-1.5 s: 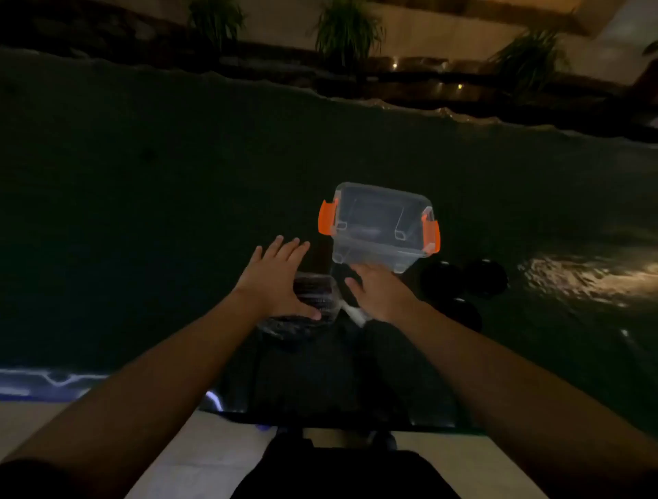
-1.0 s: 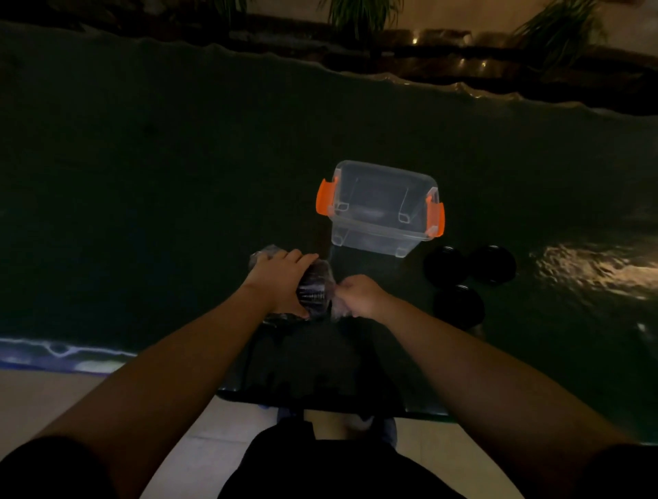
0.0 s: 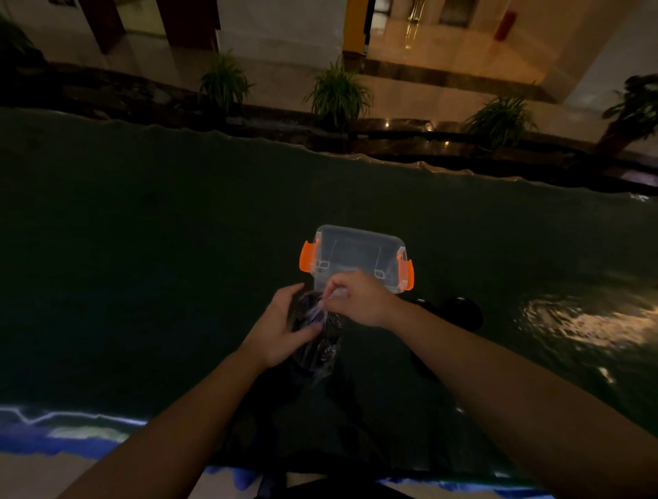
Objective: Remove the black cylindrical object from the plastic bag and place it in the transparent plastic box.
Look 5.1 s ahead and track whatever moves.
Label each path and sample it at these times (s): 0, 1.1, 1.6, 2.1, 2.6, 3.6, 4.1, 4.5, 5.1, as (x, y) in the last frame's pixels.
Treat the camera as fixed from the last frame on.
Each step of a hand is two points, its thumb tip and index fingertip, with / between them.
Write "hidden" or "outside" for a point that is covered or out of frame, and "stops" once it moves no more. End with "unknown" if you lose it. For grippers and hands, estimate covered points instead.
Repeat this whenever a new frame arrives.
clear plastic bag: (317, 331) (307, 316) (313, 318) (313, 320) (300, 310) (299, 316) (309, 320) (326, 347) (334, 357)
black ribbed cylinder (longer stack of lids): (314, 321) (307, 313) (308, 315) (308, 316) (299, 310) (296, 322) (306, 333) (320, 349) (321, 355)
black ribbed cylinder (shorter stack of lids): (315, 352) (307, 341) (306, 341) (306, 343) (301, 345) (291, 346) (286, 347) (291, 349) (292, 352)
left hand: (320, 324)/(306, 287) (281, 293)/(284, 293) (319, 285)/(320, 277) (309, 290)/(292, 303) (299, 322)/(287, 282) (296, 328)/(280, 273) (308, 384)/(285, 312) (299, 384)/(301, 328) (306, 381)/(300, 326)
right hand: (319, 303)/(322, 301) (332, 290)/(328, 281) (335, 283)/(325, 280) (330, 290)/(326, 275) (295, 302)/(301, 306) (313, 366)/(277, 286) (306, 371)/(301, 274) (342, 354)/(335, 319) (336, 374)/(314, 336)

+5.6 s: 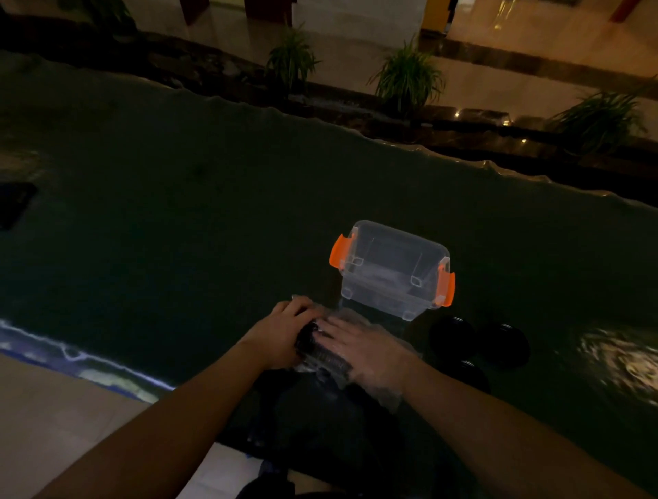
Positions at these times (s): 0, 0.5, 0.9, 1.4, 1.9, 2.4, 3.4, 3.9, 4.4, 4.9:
clear plastic bag: (344, 355) (345, 353) (347, 351) (347, 356) (356, 340) (361, 336) (354, 344) (353, 342) (351, 335) (336, 331)
black ribbed cylinder (longer stack of lids): (331, 353) (333, 349) (340, 354) (377, 382) (436, 317) (388, 263) (365, 268) stops
black ribbed cylinder (shorter stack of lids): (306, 339) (307, 335) (308, 336) (309, 334) (312, 332) (315, 316) (308, 316) stops
left hand: (305, 363)/(324, 309) (301, 360)/(324, 309) (302, 359)/(323, 308) (310, 359)/(325, 307) (316, 359)/(327, 305) (323, 341)/(329, 295) (314, 344)/(322, 303) (315, 345)/(320, 299) (306, 336)/(302, 280) (299, 343)/(294, 292)
right hand: (342, 376)/(316, 329) (351, 368)/(326, 329) (344, 364)/(325, 329) (390, 392)/(361, 344) (454, 342)/(421, 282) (409, 271)/(368, 242) (390, 278)/(354, 253) (402, 277)/(389, 250) (428, 373)/(404, 348) (357, 340)/(333, 316)

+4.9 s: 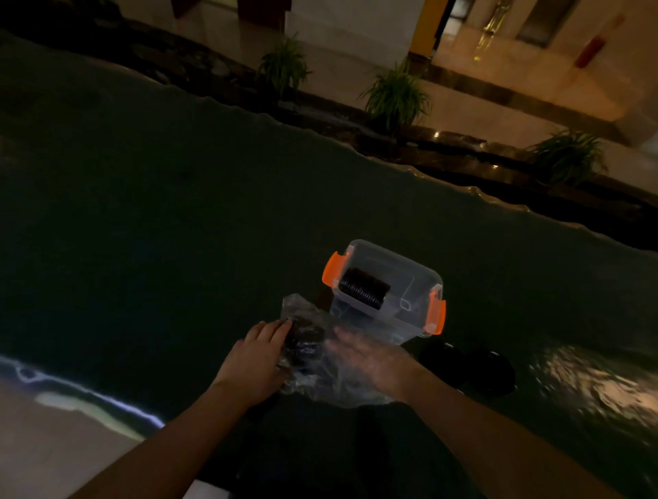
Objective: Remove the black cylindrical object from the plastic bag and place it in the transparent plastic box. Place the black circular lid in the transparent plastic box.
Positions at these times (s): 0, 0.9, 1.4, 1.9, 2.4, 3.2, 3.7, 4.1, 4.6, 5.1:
clear plastic bag: (331, 358) (319, 350) (321, 354) (313, 355) (316, 355) (327, 347) stops
black ribbed cylinder (shorter stack of lids): (302, 343) (301, 346) (302, 351) (316, 357) (376, 374) (416, 292) (400, 306) (389, 301) (394, 303) (400, 306)
left hand: (292, 370)/(288, 315) (288, 372)/(289, 320) (289, 369)/(289, 320) (279, 365)/(266, 311) (267, 356)/(248, 306) (283, 359)/(277, 304) (283, 375)/(278, 318) (277, 381)/(270, 326) (284, 381)/(283, 328) (271, 381)/(281, 350)
right hand: (352, 368)/(328, 341) (307, 370)/(298, 315) (310, 362)/(289, 318) (319, 373)/(304, 341) (386, 392)/(365, 345) (426, 293)/(397, 273) (408, 317)/(387, 294) (403, 308)/(385, 280) (416, 321)/(394, 282) (440, 327)/(443, 290)

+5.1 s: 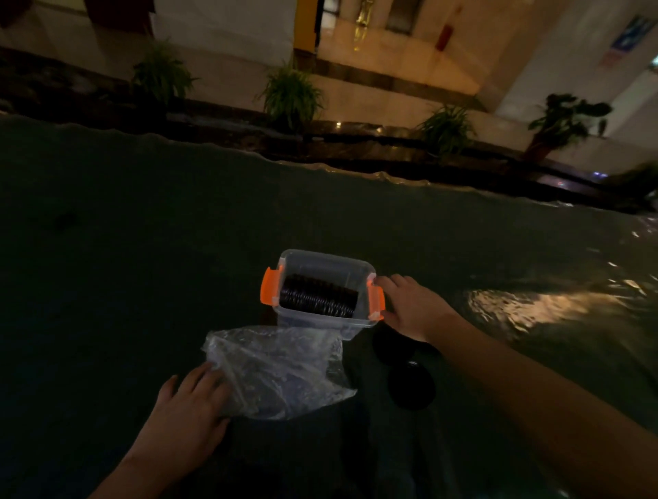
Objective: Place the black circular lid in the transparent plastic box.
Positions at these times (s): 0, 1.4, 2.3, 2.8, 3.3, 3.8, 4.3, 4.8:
black circular lid: (411, 385) (418, 381) (404, 340) (405, 355) (402, 343) (409, 341) (425, 309) (412, 295)
black circular lid: hidden (433, 335) (440, 340) (401, 331) (398, 337) (404, 336) (417, 303) (412, 292)
black circular lid: (394, 346) (394, 346) hidden hidden (397, 347) (403, 345) (415, 311) (405, 299)
left hand: (232, 427)/(236, 389) (439, 403)/(411, 359) (419, 361)/(399, 319) (405, 375)/(374, 327) (391, 372)/(377, 327) (393, 373)/(383, 329) (376, 330)/(365, 298) (364, 312)/(370, 278)
right hand: (383, 314)/(377, 279) (436, 358)/(431, 311) (442, 357)/(438, 316) (405, 353)/(396, 312) (394, 362)/(391, 326) (405, 351)/(399, 325) (419, 328)/(413, 299) (398, 308)/(406, 284)

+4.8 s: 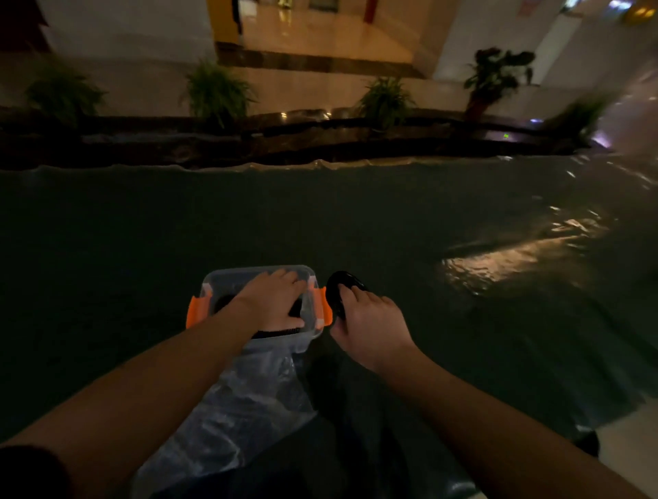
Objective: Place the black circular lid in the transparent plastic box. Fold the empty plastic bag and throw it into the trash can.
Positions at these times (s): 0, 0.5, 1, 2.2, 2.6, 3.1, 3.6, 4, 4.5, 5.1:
clear plastic bag: (239, 417) (239, 417) (239, 417) (239, 417) (214, 419) (223, 426) (229, 425) (218, 428) (180, 459) outside
black ribbed cylinder (shorter stack of lids): (288, 314) (271, 331) (265, 333) (283, 314) stops
black circular lid: (345, 297) (291, 298) hidden hidden hidden hidden hidden hidden hidden hidden
black circular lid: (347, 292) (295, 297) hidden hidden hidden hidden hidden hidden hidden hidden
black circular lid: (343, 300) (289, 300) hidden hidden hidden hidden hidden hidden hidden hidden
left hand: (305, 323)/(307, 283) (290, 317)/(283, 307) (287, 321)/(283, 302) (170, 380)/(167, 344) (212, 472)/(195, 384) (196, 487)/(191, 405) (210, 388)/(204, 379) (191, 427)/(183, 428) (46, 460)/(86, 452) outside
right hand: (332, 315)/(338, 286) (282, 312)/(294, 300) unknown

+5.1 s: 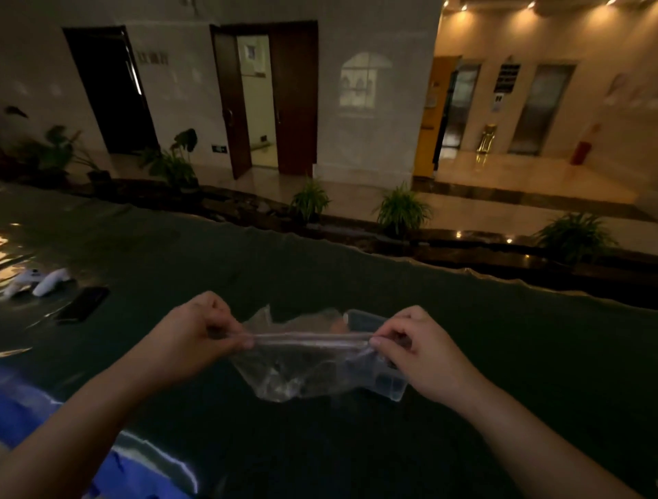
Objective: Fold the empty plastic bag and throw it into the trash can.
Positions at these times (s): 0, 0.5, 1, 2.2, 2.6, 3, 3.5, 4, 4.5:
clear plastic bag: (306, 352) (278, 324) (251, 211) (228, 191) (228, 134) (228, 115) (221, 125) (283, 185) outside
left hand: (246, 343)/(250, 337) (283, 311)/(295, 307) (271, 217)/(276, 216) (223, 149)/(244, 149) (252, 150)/(269, 148) (248, 123)/(261, 129) (194, 104)/(211, 124) (287, 189)/(291, 157) (537, 490)/(546, 438)
right hand: (369, 339)/(370, 341) (285, 225)/(283, 228) (279, 201)/(281, 214) (282, 179)/(283, 155) (284, 53)/(290, 88) (274, 127)/(266, 133) (288, 118)/(259, 116) (322, 190)/(328, 181) outside

